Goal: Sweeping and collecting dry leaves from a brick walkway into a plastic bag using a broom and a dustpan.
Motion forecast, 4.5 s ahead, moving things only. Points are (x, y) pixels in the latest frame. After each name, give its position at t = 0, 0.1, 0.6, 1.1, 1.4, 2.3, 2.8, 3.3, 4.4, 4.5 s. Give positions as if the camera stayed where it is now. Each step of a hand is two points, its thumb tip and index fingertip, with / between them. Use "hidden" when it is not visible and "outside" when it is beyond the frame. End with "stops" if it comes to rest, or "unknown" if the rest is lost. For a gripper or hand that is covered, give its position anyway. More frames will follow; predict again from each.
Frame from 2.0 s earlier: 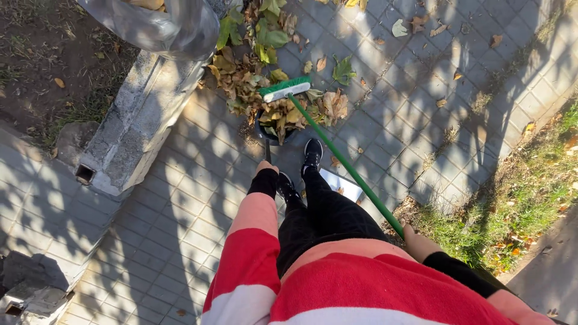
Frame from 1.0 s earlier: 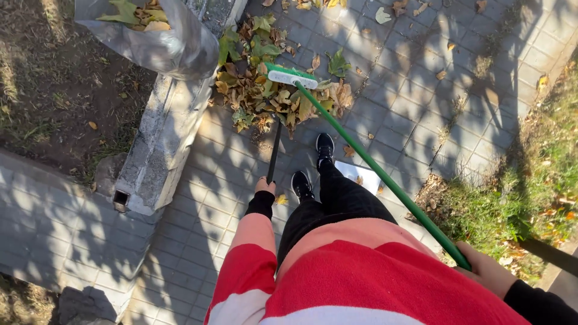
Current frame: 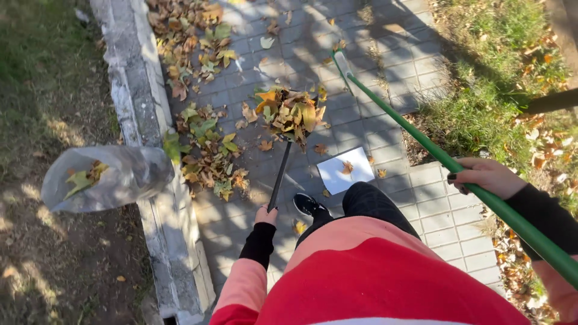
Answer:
green broom: (411, 129) (429, 141) (564, 148) outside outside outside outside (450, 122) stops
black long-handled dustpan: (290, 138) (301, 138) (384, 128) (502, 120) (543, 110) outside outside outside (425, 184) (415, 195)
bunch of dry leaves: (289, 112) (301, 111) (398, 102) (516, 90) (561, 78) outside outside outside (395, 184) (387, 191)
left hand: (278, 206)/(276, 203) (283, 205)/(282, 203) (335, 195)/(335, 190) (451, 189)/(448, 188) (493, 176)/(490, 176) (550, 119)/(544, 118) outside/(569, 133) outside (476, 253)/(465, 241) (447, 264)/(438, 252)
right hand: (457, 178)/(447, 173) (466, 173)/(455, 163) outside outside outside outside outside outside (458, 183)/(450, 182) (450, 183)/(441, 182)

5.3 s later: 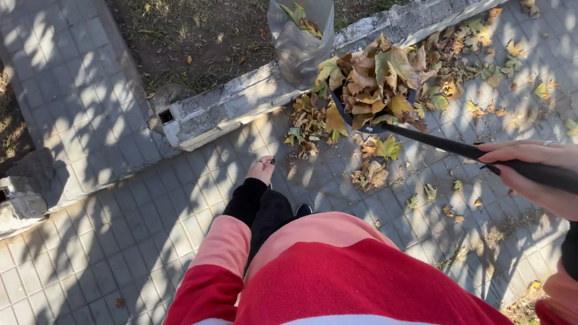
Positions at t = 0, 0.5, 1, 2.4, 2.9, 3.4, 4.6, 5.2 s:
black long-handled dustpan: (372, 124) outside outside outside outside outside outside outside
translucent plastic bag: (303, 41) (303, 41) (280, 40) (284, 51) (288, 45) stops
bunch of dry leaves: (377, 81) outside outside outside outside outside outside outside
left hand: (272, 164)/(273, 157) (266, 52)/(265, 42) (286, 35)/(293, 27) (281, 59)/(280, 62) (282, 49)/(280, 48) (281, 44)/(278, 46) (281, 50)/(283, 53) (279, 48)/(280, 53)
right hand: (501, 165)/(483, 155) (389, 19)/(375, 9) (384, 41)/(376, 28) outside outside outside outside outside

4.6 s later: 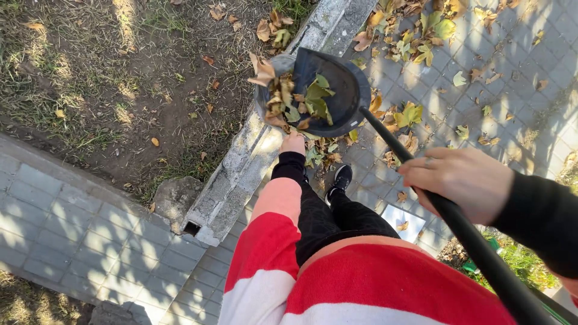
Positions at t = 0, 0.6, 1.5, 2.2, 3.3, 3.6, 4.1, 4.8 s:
black long-handled dustpan: (341, 92) (339, 86) (321, 82) (325, 66) (334, 44) (362, 37) (399, 39) (360, 58)
translucent plastic bag: (278, 95) (281, 94) (286, 113) (292, 107) (290, 102) (297, 98) (296, 99) (285, 102)
bunch of dry leaves: (296, 97) (301, 94) (298, 103) (313, 111) (310, 103) (301, 96) (300, 97) (289, 103)
left hand: (299, 140)/(301, 139) (295, 138)/(296, 139) (294, 140)/(295, 140) (293, 141)/(294, 140) (304, 95)/(308, 86) (284, 115)/(286, 103) (287, 129)/(267, 128) (298, 146)/(293, 148)
right hand: (423, 196)/(413, 187) (410, 181)/(396, 169) (444, 243)/(439, 234) (448, 259)/(440, 246) (476, 270)/(463, 252) (507, 246)/(488, 230) (487, 177)/(483, 174) (526, 250)/(534, 250)

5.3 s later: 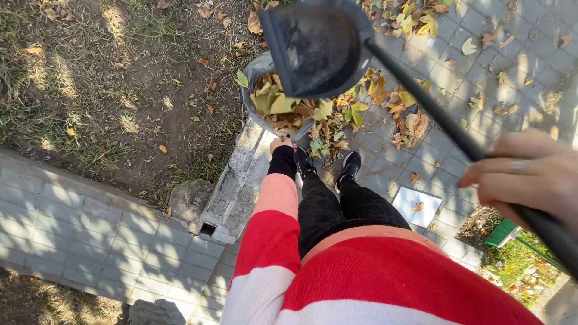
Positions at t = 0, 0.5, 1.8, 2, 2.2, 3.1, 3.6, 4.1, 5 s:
black long-handled dustpan: (318, 50) (303, 74) (391, 35) (383, 31) (365, 37) (368, 16) (359, 39) (369, 40) (389, 35)
translucent plastic bag: (275, 101) (276, 99) (283, 87) (283, 88) (280, 91) (290, 91) (292, 92) (293, 89) (295, 86)
bunch of dry leaves: (278, 103) hidden (288, 91) (288, 92) (282, 97) (291, 90) (298, 94) (301, 92) (294, 83)
left hand: (290, 136)/(290, 140) (304, 137)/(302, 140) (314, 130)/(305, 123) (318, 129)/(315, 122) (320, 129)/(320, 124) (308, 123)/(312, 122) (275, 77)/(274, 79) (279, 75)/(277, 76) (263, 60)/(266, 36)
right hand: (495, 208)/(498, 201) (367, 181)/(371, 174) (473, 190)/(471, 183) (464, 183)/(465, 179) (463, 198)/(461, 188) (493, 203)/(493, 194) (488, 213)/(491, 209) (483, 215)/(488, 211) (485, 204)/(486, 203)

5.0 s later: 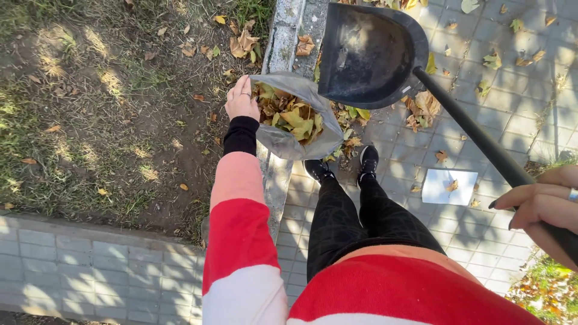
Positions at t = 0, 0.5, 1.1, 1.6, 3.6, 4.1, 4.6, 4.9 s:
black long-handled dustpan: (372, 56) (373, 74) (334, 76) (401, 132) outside outside outside outside
translucent plastic bag: (291, 116) (278, 113) (274, 111) (297, 116) stops
left hand: (253, 101)/(249, 77) (311, 144)/(307, 134) (333, 165)/(331, 146) (329, 186)/(330, 169) outside outside outside outside
right hand: (525, 223)/(526, 226) (540, 258)/(543, 264) (539, 310)/(544, 304) outside unknown

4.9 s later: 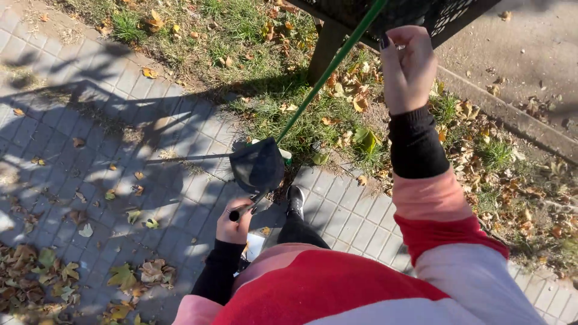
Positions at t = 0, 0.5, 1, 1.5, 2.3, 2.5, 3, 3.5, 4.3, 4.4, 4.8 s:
green broom: (332, 67) (315, 68) (266, 161) (188, 313) outside outside outside outside outside outside outside
black long-handled dustpan: (257, 166) (219, 182) outside outside outside outside outside outside outside outside outside
pile of green and brown leaves: (122, 311) (122, 311) (122, 311) (122, 311) (122, 311) (122, 311) outside outside outside outside outside
left hand: (247, 214)/(249, 206) (228, 231)/(222, 223) outside outside outside outside outside outside outside stops
right hand: (390, 44)/(393, 37) (329, 54)/(320, 45) (258, 177)/(254, 173) (167, 319)/outside outside outside outside outside outside outside outside

